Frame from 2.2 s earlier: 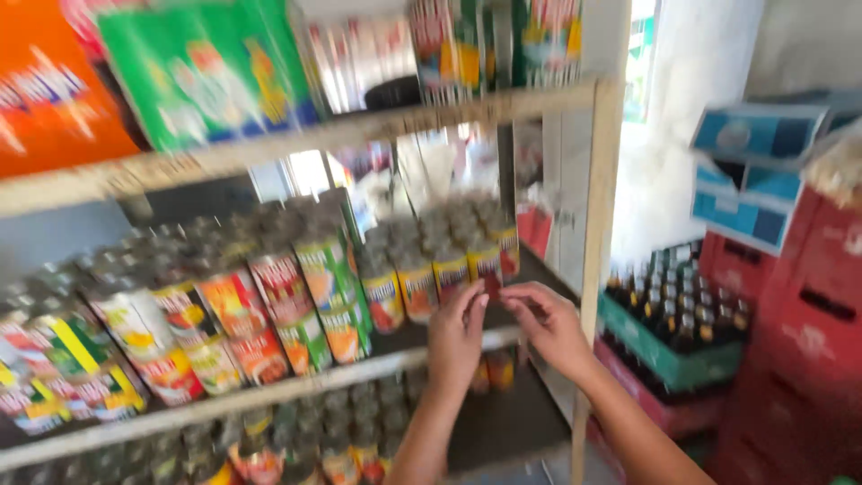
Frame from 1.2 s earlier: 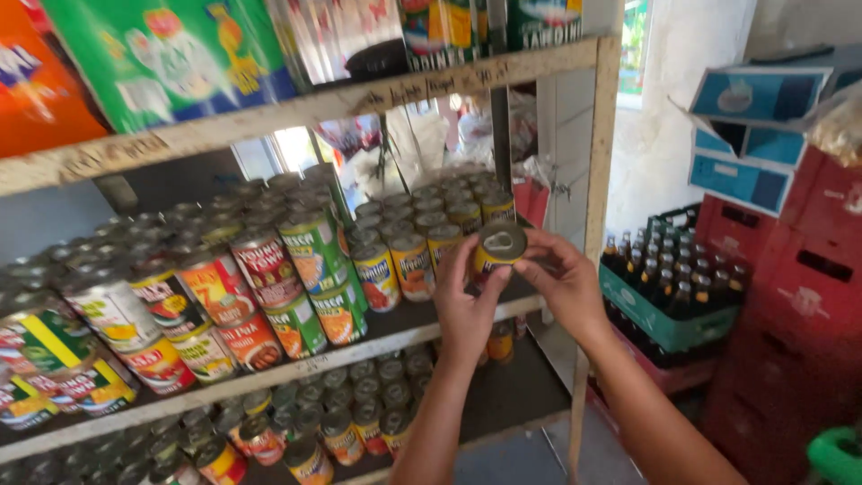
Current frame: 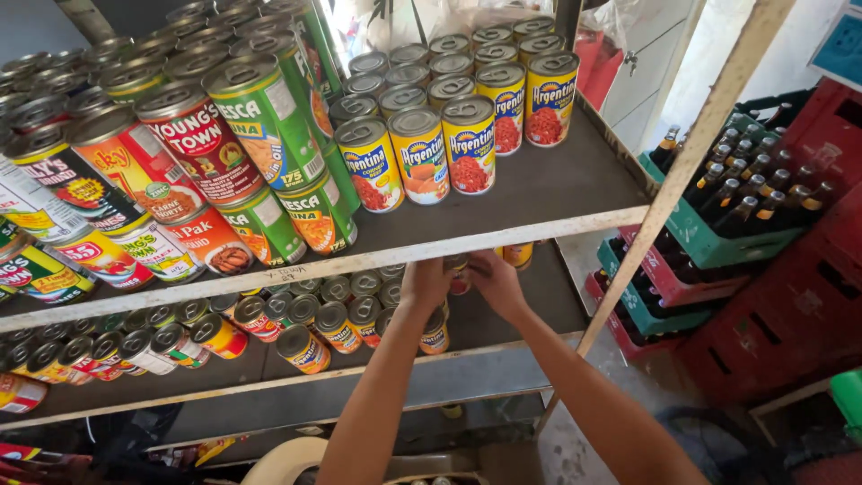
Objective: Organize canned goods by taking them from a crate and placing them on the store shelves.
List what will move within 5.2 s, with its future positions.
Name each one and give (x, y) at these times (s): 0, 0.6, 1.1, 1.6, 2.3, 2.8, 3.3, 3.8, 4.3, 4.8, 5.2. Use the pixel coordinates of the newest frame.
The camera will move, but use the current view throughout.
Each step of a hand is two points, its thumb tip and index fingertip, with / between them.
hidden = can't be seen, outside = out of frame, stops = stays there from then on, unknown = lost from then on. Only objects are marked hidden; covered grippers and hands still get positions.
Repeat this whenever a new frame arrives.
yellow Argentina corned beef can: (458, 273) (459, 286) (461, 303) (461, 303) (461, 303) (461, 303) (461, 303) (461, 303) (461, 303) (461, 303) hidden
yellow Argentina corned beef can: (470, 147) (470, 147) (481, 173) (508, 169) (488, 307) (465, 281) (468, 296) (471, 315) stops
yellow Argentina meat loaf can: (420, 158) (420, 158) (420, 158) (420, 158) (420, 158) (420, 158) (420, 158) (420, 158) (425, 151) (503, 198) (526, 310)
left hand: (456, 271)/(448, 244) (508, 296)/(507, 258) (469, 178)/(458, 138) (488, 189)/(466, 129) (490, 322)/(489, 274) (458, 287)/(454, 275) (486, 279)/(482, 258) (491, 240)/(498, 212) (434, 170)/(410, 116) (500, 208)/(468, 145) (525, 337)/(521, 280)
right hand: (467, 272)/(467, 253) (515, 287)/(510, 271) (495, 172)/(508, 118) (499, 189)/(505, 135) (485, 331)/(485, 285) (457, 297)/(468, 262) (486, 282)/(482, 261) (503, 233)/(486, 217) (441, 163)/(450, 153) (521, 223)/(536, 160) (542, 338)/(536, 286)

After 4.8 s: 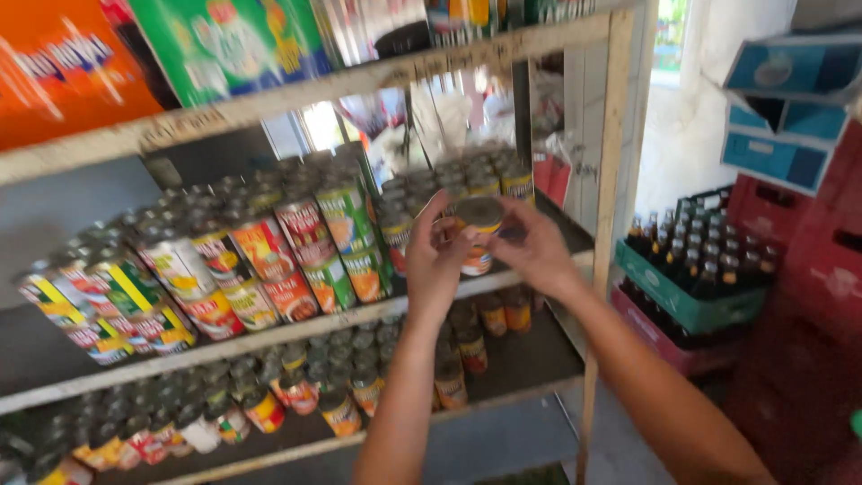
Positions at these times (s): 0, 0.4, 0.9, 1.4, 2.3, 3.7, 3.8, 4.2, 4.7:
yellow Argentina meat loaf can: (477, 234) (511, 322) (480, 351) (479, 340) stops
yellow Argentina corned beef can: (399, 245) (399, 245) (399, 245) (399, 245) (406, 229) (502, 314) (503, 309) (498, 296) (494, 289)
left hand: (468, 231)/(446, 198) (506, 333)/(499, 294) (465, 348)/(474, 324) (477, 321)/(478, 299) (432, 243)/(387, 220) (500, 318)/(503, 297) (499, 313)/(503, 297) (493, 291)/(490, 285) (510, 295)/(508, 290)
right hand: (485, 242)/(490, 205) (518, 333)/(510, 298) (486, 356)/(484, 325) (488, 324)/(487, 301) (410, 225)/(406, 216) (512, 335)/(508, 308) (510, 330)/(516, 300) (505, 308)/(511, 303) (518, 320)/(511, 299)

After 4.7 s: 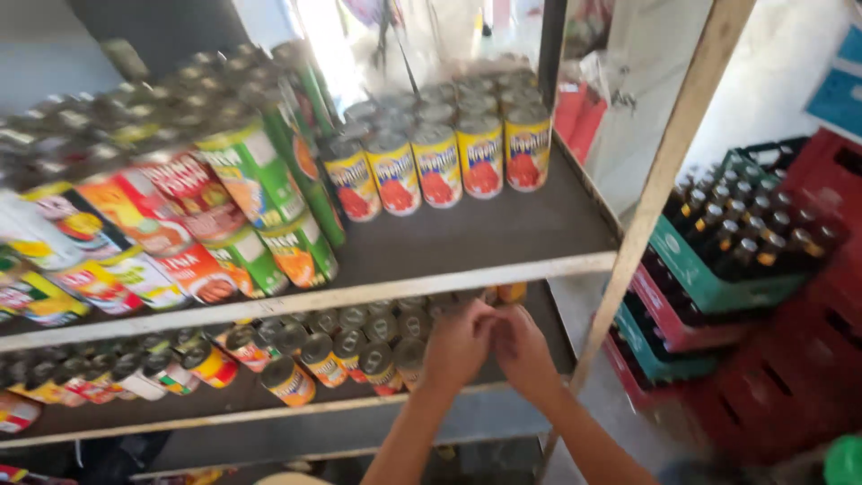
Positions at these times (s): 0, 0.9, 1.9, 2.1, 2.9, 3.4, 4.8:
yellow Argentina corned beef can: (527, 150) (515, 156) (560, 273) (556, 315) (513, 309) (506, 296) (504, 294)
yellow Argentina corned beef can: (481, 158) (481, 158) (481, 158) (481, 158) (481, 158) (481, 158) (481, 187)
left hand: (491, 319)/(489, 311) (519, 184)/(495, 136) (553, 324)/(512, 257) (552, 342)/(521, 293) (508, 333)/(492, 305) (503, 321)/(491, 297) (465, 196)/(451, 154)
right hand: (499, 341)/(492, 315) (529, 165)/(540, 126) (547, 315)/(584, 271) (542, 343)/(562, 316) (517, 321)/(523, 311) (508, 318)/(509, 305) (490, 192)/(509, 174)

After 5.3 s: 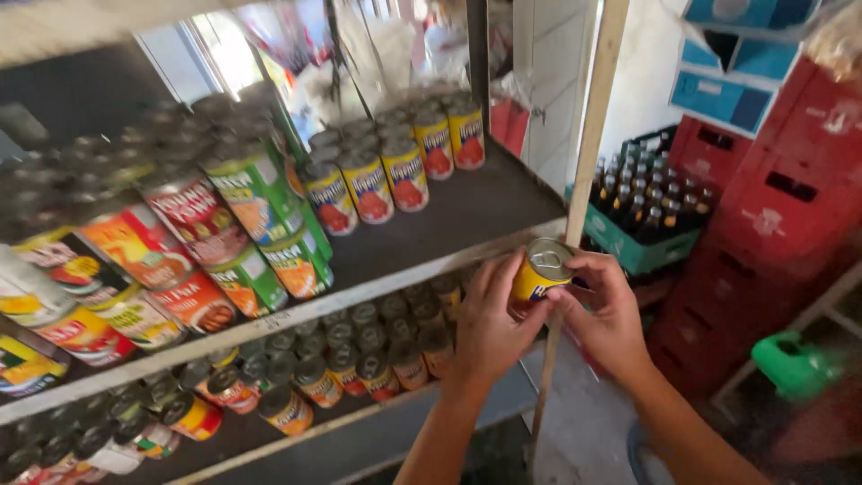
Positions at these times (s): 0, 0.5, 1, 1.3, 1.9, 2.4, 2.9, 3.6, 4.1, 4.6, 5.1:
yellow Argentina corned beef can: (541, 275) (498, 300) (490, 287) (492, 282) (497, 286) stops
yellow Argentina corned beef can: (405, 176) (405, 176) (405, 176) (405, 176) (405, 176) (391, 188) (402, 199) (520, 295) (464, 307) (459, 310) (462, 333)
left hand: (548, 299)/(519, 248) (497, 305)/(479, 282) (493, 297)/(493, 291) (497, 301)/(495, 290) (467, 289)/(458, 249) (389, 211)/(377, 186) (396, 220)/(385, 193) (521, 309)/(496, 264) (462, 315)/(453, 289) (456, 317)/(451, 304) (474, 303)/(468, 274)
right hand: (552, 293)/(567, 262) (503, 304)/(504, 286) (492, 277)/(494, 265) (491, 280)/(497, 261) (469, 291)/(468, 253) (408, 190)/(407, 161) (410, 195)/(415, 170) (534, 303)/(531, 262) (469, 320)/(473, 290) (467, 322)/(471, 299) (480, 293)/(471, 271)

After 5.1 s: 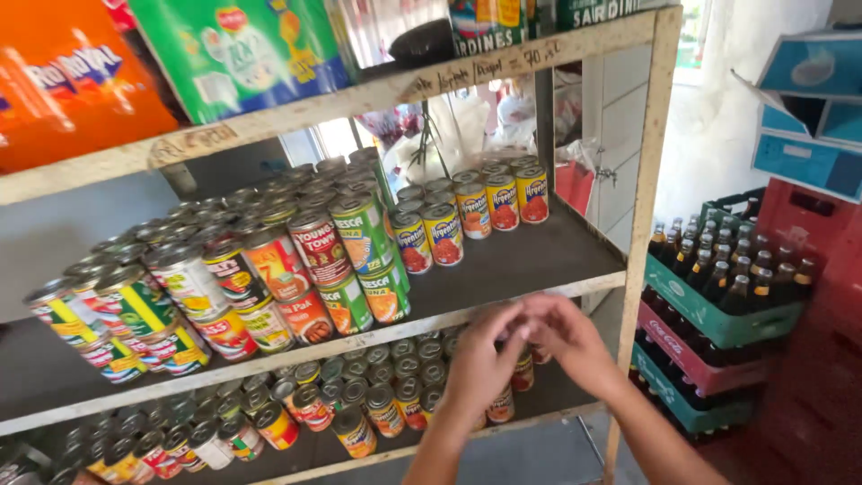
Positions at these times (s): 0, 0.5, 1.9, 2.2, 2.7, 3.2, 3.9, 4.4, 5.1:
yellow Argentina corned beef can: (514, 361) (514, 381) (514, 381) (514, 381) (514, 381) (514, 381) (514, 381) (514, 381) hidden
yellow Argentina corned beef can: (444, 234) (434, 244) (558, 343) (547, 344) (545, 357) (543, 374) (543, 374) (543, 374) hidden
yellow Argentina corned beef can: (412, 242) (412, 242) (412, 242) (412, 242) (412, 242) (412, 242) (406, 242) (486, 259) (559, 339)
left hand: (524, 329)/(520, 303) (446, 263)/(427, 234) (553, 354)/(542, 319) (540, 355)/(536, 322) (542, 339)/(542, 321) (475, 274)/(470, 250) (428, 248)/(387, 238) (500, 275)/(462, 229) (560, 353)/(555, 314)
right hand: (532, 324)/(525, 303) (458, 260)/(443, 223) (563, 360)/(568, 324) (552, 357)/(555, 325) (548, 349)/(555, 332) (484, 281)/(477, 261) (423, 251)/(418, 220) (487, 279)/(496, 221) (560, 355)/(567, 316)

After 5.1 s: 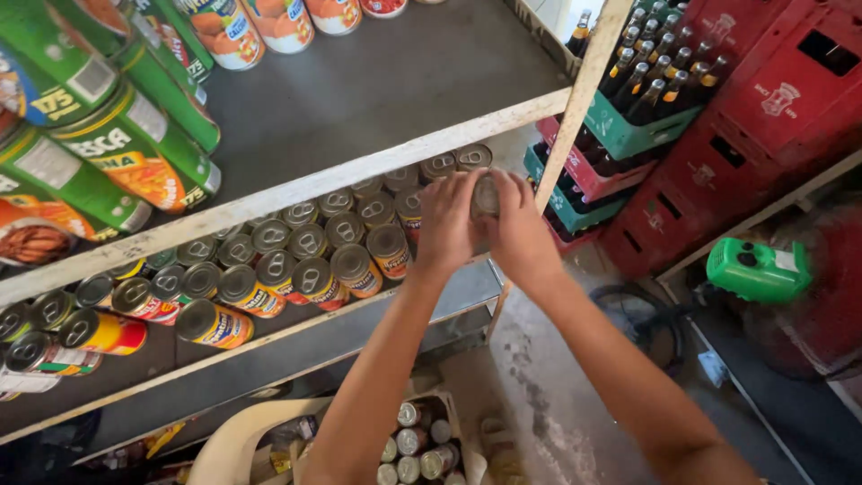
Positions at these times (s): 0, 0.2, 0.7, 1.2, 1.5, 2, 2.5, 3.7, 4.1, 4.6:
yellow Argentina corned beef can: outside outside outside outside outside outside (436, 4) (434, 272) (444, 267) (444, 267)
left hand: (486, 218)/(482, 169) (475, 198)/(482, 166) (474, 197)/(480, 170) (472, 220)/(461, 158) (386, 70)/outside (438, 4)/outside (443, 48)/outside (426, 287)/(415, 243) (449, 273)/(444, 233) (396, 61)/outside
right hand: (487, 221)/(498, 170) (480, 214)/(495, 167) (480, 211)/(493, 190) (469, 225)/(473, 158) (380, 72)/outside outside (434, 13)/outside (432, 278)/(440, 251) (458, 266)/(450, 244) (412, 39)/(400, 10)

